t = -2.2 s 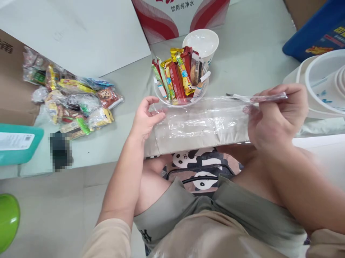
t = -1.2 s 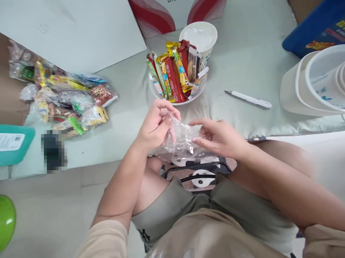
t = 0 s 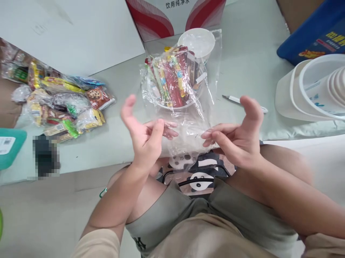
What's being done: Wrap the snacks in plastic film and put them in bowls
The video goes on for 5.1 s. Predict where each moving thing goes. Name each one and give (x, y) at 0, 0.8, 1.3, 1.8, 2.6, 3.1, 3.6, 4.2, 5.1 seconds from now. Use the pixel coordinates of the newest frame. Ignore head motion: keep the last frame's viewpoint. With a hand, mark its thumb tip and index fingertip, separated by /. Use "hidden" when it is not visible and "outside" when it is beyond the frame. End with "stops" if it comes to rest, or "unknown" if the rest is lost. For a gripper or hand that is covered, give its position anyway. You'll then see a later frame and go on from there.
clear plastic film: (186, 108) (199, 136) (190, 129) (187, 134) (204, 122) hidden hidden outside outside
bowl of snack bars: (174, 80) (174, 80) (174, 80) (174, 80) (174, 80) (174, 80) (174, 81) (229, 17) outside
white paper cup with blue print: (196, 45) (196, 45) (196, 45) (196, 45) (196, 45) (196, 45) (216, 54) (266, 53) (271, 11)
left hand: (164, 120)/(156, 104) (194, 160)/(185, 158) (185, 127)/(177, 119) (167, 116)/(171, 126) (206, 127)/(205, 119) (163, 105)/(159, 102) (171, 112)/(163, 110) (229, 47)/(219, 44) (247, 2)/(242, 5)
right hand: (211, 134)/(218, 107) (222, 151)/(222, 155) (195, 133)/(198, 132) (204, 119)/(198, 129) (204, 123)/(208, 114) (199, 38)/(190, 42) (219, 63)/(210, 64) (258, 66)/(248, 64) (249, 54)/(259, 29)

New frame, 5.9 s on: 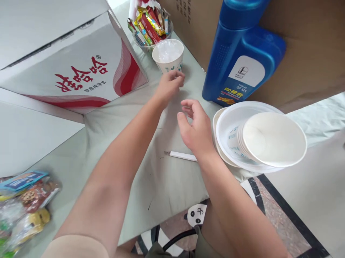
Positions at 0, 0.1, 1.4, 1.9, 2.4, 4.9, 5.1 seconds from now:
white paper cup with blue print: (168, 57) (171, 66) stops
white paper cup with blue print: (274, 139) (274, 139) hidden hidden (93, 195) (93, 186) (93, 186)
left hand: (179, 82)/(182, 80) (177, 90)/(177, 93) (108, 233)/(91, 247) (89, 241)/outside outside outside outside
right hand: (179, 115)/(181, 110) (173, 118)/(178, 120) unknown

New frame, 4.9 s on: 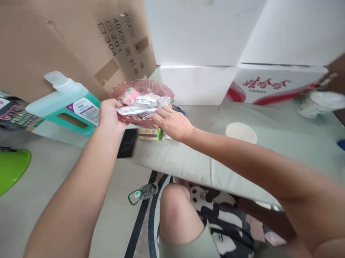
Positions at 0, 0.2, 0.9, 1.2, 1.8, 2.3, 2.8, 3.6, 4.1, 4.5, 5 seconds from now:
white paper cup with blue print: (241, 133) (241, 133) (230, 123) (222, 112) stops
pink ribbed plastic bowl: (142, 100) (203, 116) (288, 124) (261, 127) stops
film-wrapped white snack packets: (139, 108) (139, 108) (139, 108) (139, 108) (252, 135) (267, 123) (221, 141) (207, 134) stops
film-wrapped pink snack: (129, 96) (129, 96) (129, 96) (129, 96) (129, 96) (251, 118) (255, 128) (209, 126) (195, 125) stops
small green and white snack packs: (164, 102) (164, 102) (164, 102) (164, 102) (223, 114) (279, 126) (254, 135) (220, 147) (220, 147) (236, 153) (253, 155)
clear plastic film wrapper: hidden hidden hidden hidden hidden hidden hidden (220, 147) (220, 147) (236, 153) (254, 155)
left hand: (121, 102)/(115, 106) (175, 121)/(167, 117) (230, 134)/(228, 133) (222, 123)/(220, 113) (246, 133)/(245, 125) (246, 130)/(245, 122) (181, 116)/(184, 119) (195, 114)/(197, 121) (184, 117)/(187, 123) (208, 121)/(209, 133) (260, 159)/(245, 146)
right hand: (158, 119)/(154, 123) (232, 147)/(212, 149) (296, 151)/(280, 148) (277, 154)/(270, 151) (253, 149)/(244, 126) (261, 131)/(259, 125) (217, 150)/(217, 138) unknown

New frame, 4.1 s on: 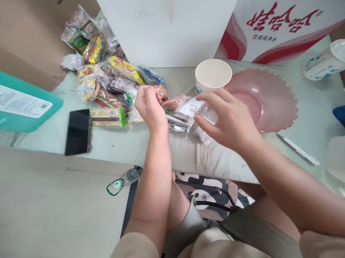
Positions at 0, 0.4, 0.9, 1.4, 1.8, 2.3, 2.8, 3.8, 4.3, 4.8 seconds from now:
white utility knife: (299, 149) (299, 149) (299, 149) (278, 155) (237, 148) (253, 153) (292, 147) (304, 154) stops
small green and white snack packs: (204, 129) (226, 138) (246, 140) (245, 145) (235, 142) (228, 138) (234, 148) (230, 148) (232, 152) (240, 155)
clear plastic film wrapper: (204, 129) (226, 138) (247, 140) (246, 146) (237, 143) (230, 138) (237, 148) (231, 149) (241, 154) (254, 153)
left hand: (150, 86)/(155, 98) (187, 92)/(189, 113) (255, 144)/(237, 126) (257, 154)/(239, 136) (238, 150)/(230, 133) (228, 138)/(221, 130) (233, 150)/(233, 145) (206, 141)/(214, 136) (221, 157)/(228, 149) (233, 132)/(227, 137)
right hand: (195, 121)/(190, 102) (222, 148)/(221, 136) (282, 151)/(282, 142) (293, 165)/(290, 165) (255, 156)/(251, 166) (263, 157)/(259, 163) (285, 150)/(279, 142) (252, 149)/(244, 147) (256, 160)/(252, 152) (276, 166)/(261, 160)

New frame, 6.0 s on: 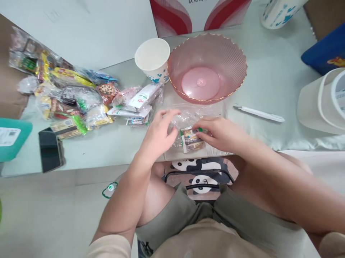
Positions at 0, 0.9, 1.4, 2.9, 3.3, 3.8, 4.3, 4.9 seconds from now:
small green and white snack packs: (192, 139) (240, 89) (210, 82) stops
clear plastic film wrapper: (194, 123) (200, 130) (196, 134) (194, 125) (192, 130) (213, 123) (202, 118) (208, 123)
left hand: (173, 128)/(181, 116) (173, 139)/(183, 118) (173, 135)/(183, 126) (143, 99)/(148, 104) (156, 101)/(160, 105) (173, 142)/(186, 120) (167, 111)/(165, 114) (179, 124)/(182, 121)
right hand: (196, 131)/(193, 132) (230, 104)/(238, 90) (224, 125)/(233, 101) (234, 148)/(229, 123) (227, 125)/(229, 121) (241, 115)/(252, 103) (247, 115)/(245, 107) (246, 116)/(245, 108)

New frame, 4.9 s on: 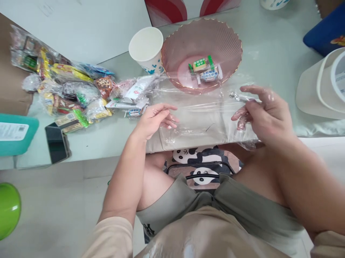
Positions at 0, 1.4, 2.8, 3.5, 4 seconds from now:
clear plastic film wrapper: (202, 111) (197, 125) (201, 108) (195, 120) (191, 135)
left hand: (173, 113)/(177, 111) (173, 113)/(168, 97) (161, 101)/(154, 100) (171, 116)/(164, 105) (167, 109)/(163, 95)
right hand: (238, 102)/(238, 94) (231, 121)/(229, 108) (240, 109)/(241, 99) (226, 119)/(228, 114) (197, 152)/(198, 158)

